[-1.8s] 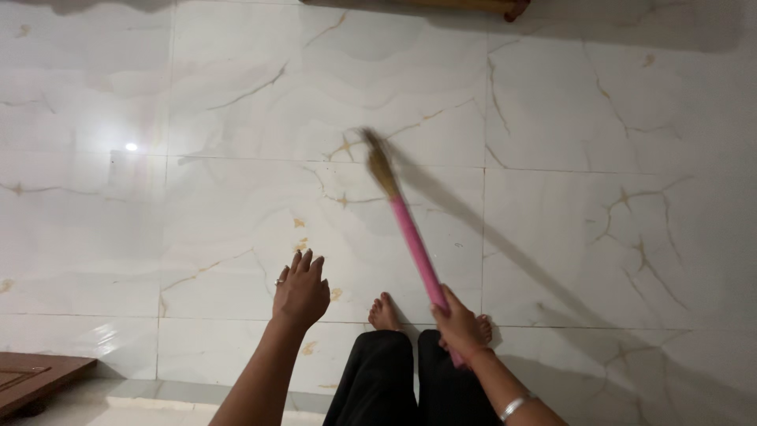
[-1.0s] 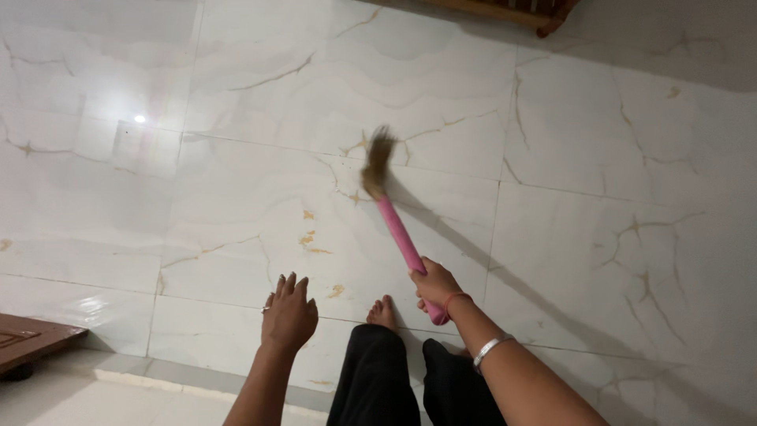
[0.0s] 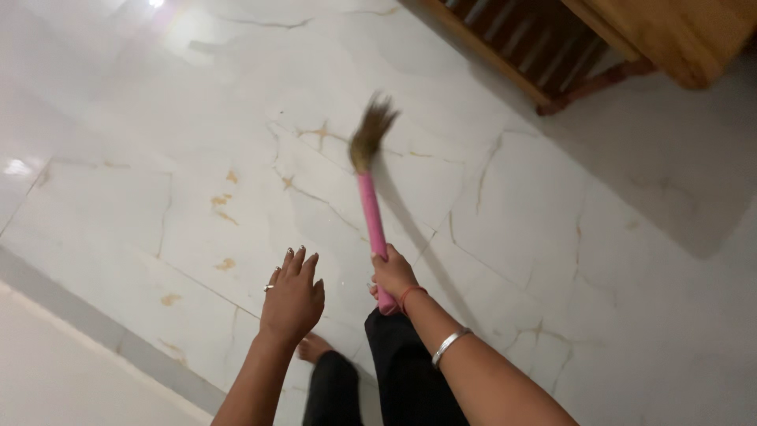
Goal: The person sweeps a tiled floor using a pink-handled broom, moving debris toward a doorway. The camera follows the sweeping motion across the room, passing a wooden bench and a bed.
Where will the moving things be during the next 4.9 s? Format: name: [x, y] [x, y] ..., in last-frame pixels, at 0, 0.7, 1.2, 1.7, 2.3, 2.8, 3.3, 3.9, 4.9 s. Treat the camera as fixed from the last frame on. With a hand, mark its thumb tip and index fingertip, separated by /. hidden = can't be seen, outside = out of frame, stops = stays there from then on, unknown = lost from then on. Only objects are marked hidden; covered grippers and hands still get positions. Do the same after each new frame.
pink-handled grass broom: [370, 204] [517, 260] [435, 315] outside [455, 355] [450, 386] [427, 343] outside outside
left hand: [318, 283]/[311, 256] outside/[348, 413] outside outside outside outside outside outside outside
right hand: [377, 256]/[377, 255] [511, 293]/[508, 298] [487, 364]/[477, 332] outside/[520, 419] [525, 310]/[505, 303] [549, 360]/[521, 346] [502, 322]/[488, 312] [521, 391]/[504, 386] outside/[466, 425]

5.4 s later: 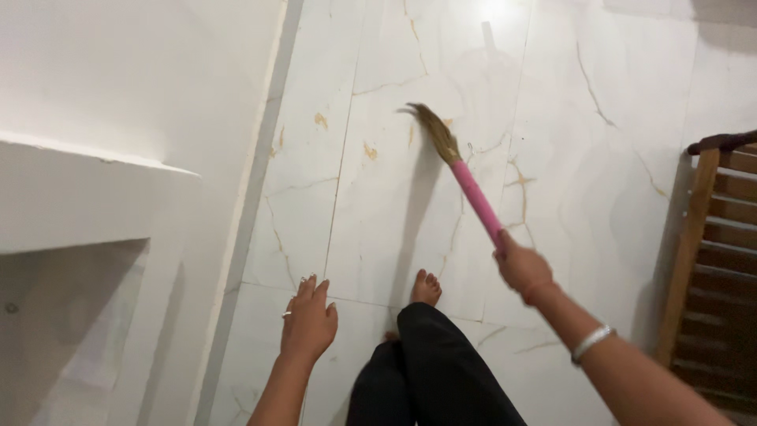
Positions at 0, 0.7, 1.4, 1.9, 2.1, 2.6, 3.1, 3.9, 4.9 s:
pink-handled grass broom: [466, 181] [461, 163] [493, 274] [458, 178] [460, 150] [474, 171] [498, 123] [539, 164] [599, 242]
left hand: [329, 307]/[322, 283] [324, 290]/[323, 265] [369, 224]/[371, 202] [330, 207]/[332, 186] [332, 196]/[335, 174] [364, 175]/[368, 153] [339, 206]/[341, 182] [403, 155]/[393, 132] [402, 151]/[414, 131]
right hand: [495, 253]/[500, 232] [497, 250]/[507, 229] [452, 291]/[449, 293] [418, 196]/[419, 197] [431, 178]/[428, 180] [441, 186]/[441, 186] [473, 202]/[494, 186] [526, 208]/[516, 209] [562, 286]/[560, 278]

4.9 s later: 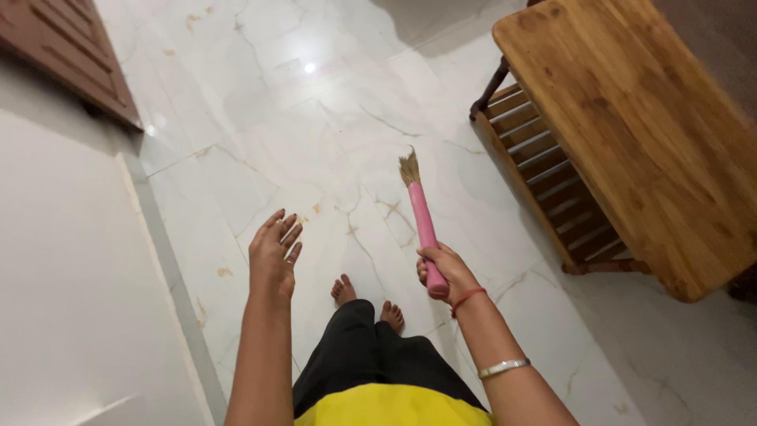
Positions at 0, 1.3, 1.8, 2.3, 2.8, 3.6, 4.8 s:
pink-handled grass broom: [422, 215] [411, 194] [532, 229] [447, 199] [504, 212] [450, 126] [459, 128]
left hand: [278, 225]/[283, 212] [357, 211]/[357, 206] [380, 203]/[379, 200] [387, 230]/[387, 229] [394, 216]/[391, 216] [370, 187]/[372, 189] [375, 180]/[376, 182]
right hand: [420, 250]/[420, 247] [417, 239]/[420, 235] [526, 256]/[524, 259] [467, 239]/[467, 235] [485, 229]/[482, 233] [467, 165]/[469, 160] [464, 158]/[465, 160]

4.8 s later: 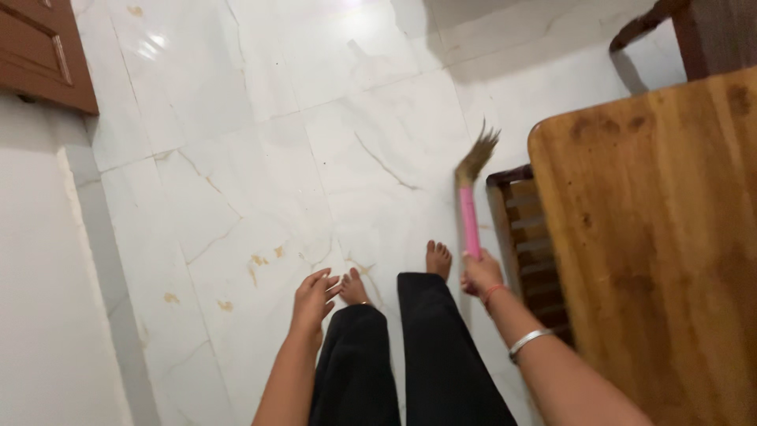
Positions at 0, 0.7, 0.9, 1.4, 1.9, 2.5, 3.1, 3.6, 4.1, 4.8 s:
pink-handled grass broom: [467, 204] [500, 219] [481, 236] [389, 256] [326, 347] [369, 371] [354, 253] [345, 351] [320, 271] [312, 370]
left hand: [325, 278]/[330, 271] [365, 321]/[366, 311] [359, 351]/[359, 339] [328, 389]/[329, 374] outside/[315, 414] outside/[352, 413] outside/[367, 414] [354, 407]/[346, 399] outside outside
right hand: [462, 251]/[462, 250] [497, 273]/[498, 270] [482, 280]/[481, 282] [438, 323]/[443, 317] [414, 369]/[421, 341] [431, 342]/[433, 324] [414, 249]/[427, 245] [405, 323]/[407, 311] [373, 264]/[378, 258] [366, 340]/[357, 328]

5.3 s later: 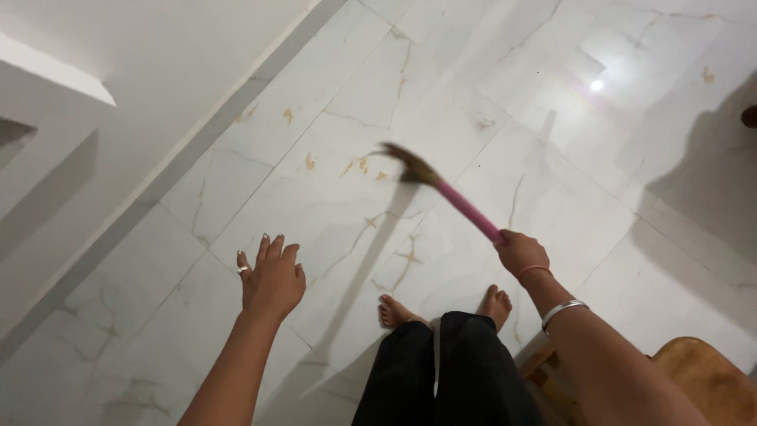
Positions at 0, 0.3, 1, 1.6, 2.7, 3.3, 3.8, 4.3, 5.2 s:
pink-handled grass broom: [451, 194] [416, 203] [427, 169] [356, 164] [336, 124] [442, 98] [334, 113] [446, 80] [448, 49]
left hand: [296, 269]/[293, 248] [296, 254]/[294, 233] [285, 219]/[286, 201] [296, 172]/[299, 156] [286, 126]/[295, 118] [259, 112]/[265, 103] [266, 94]/[277, 86] [261, 90]/[271, 84] [303, 52]/[310, 49]
right hand: [497, 241]/[499, 235] [445, 277]/[453, 254] [462, 216]/[462, 205] [392, 221]/[392, 204] [363, 176]/[365, 165] [431, 154]/[444, 145] [371, 145]/[364, 138] [435, 139]/[443, 135] [428, 107]/[437, 106]

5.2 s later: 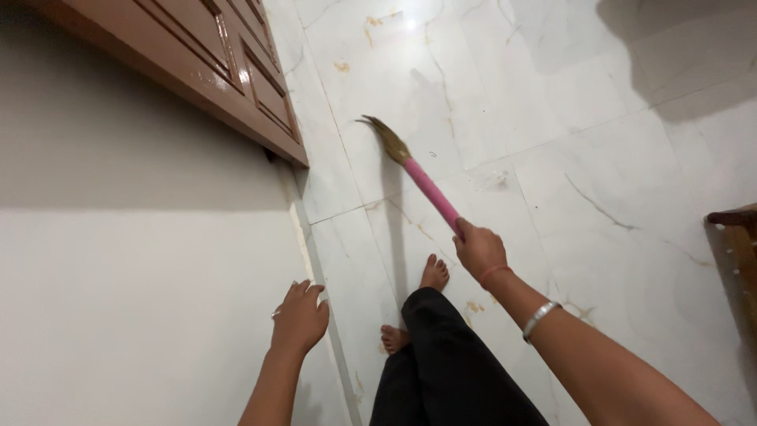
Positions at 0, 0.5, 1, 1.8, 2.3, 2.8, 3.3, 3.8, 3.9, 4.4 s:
pink-handled grass broom: [419, 178] [431, 173] [463, 89] [520, 109] [517, 163] [538, 171] [548, 156] [550, 65] [549, 42] [568, 81]
left hand: [322, 304]/[319, 290] [337, 214]/[336, 203] [370, 121]/[369, 112] [421, 57]/[425, 58] [430, 43]/[435, 45] [443, 23]/[446, 26] outside outside outside outside
right hand: [456, 237]/[458, 225] [473, 217]/[473, 208] [479, 141]/[481, 142] [499, 150]/[495, 155] [493, 192]/[489, 196] [516, 195]/[511, 199] [524, 171]/[520, 176] [512, 94]/[511, 94] [518, 74]/[516, 75] [522, 109]/[526, 114]

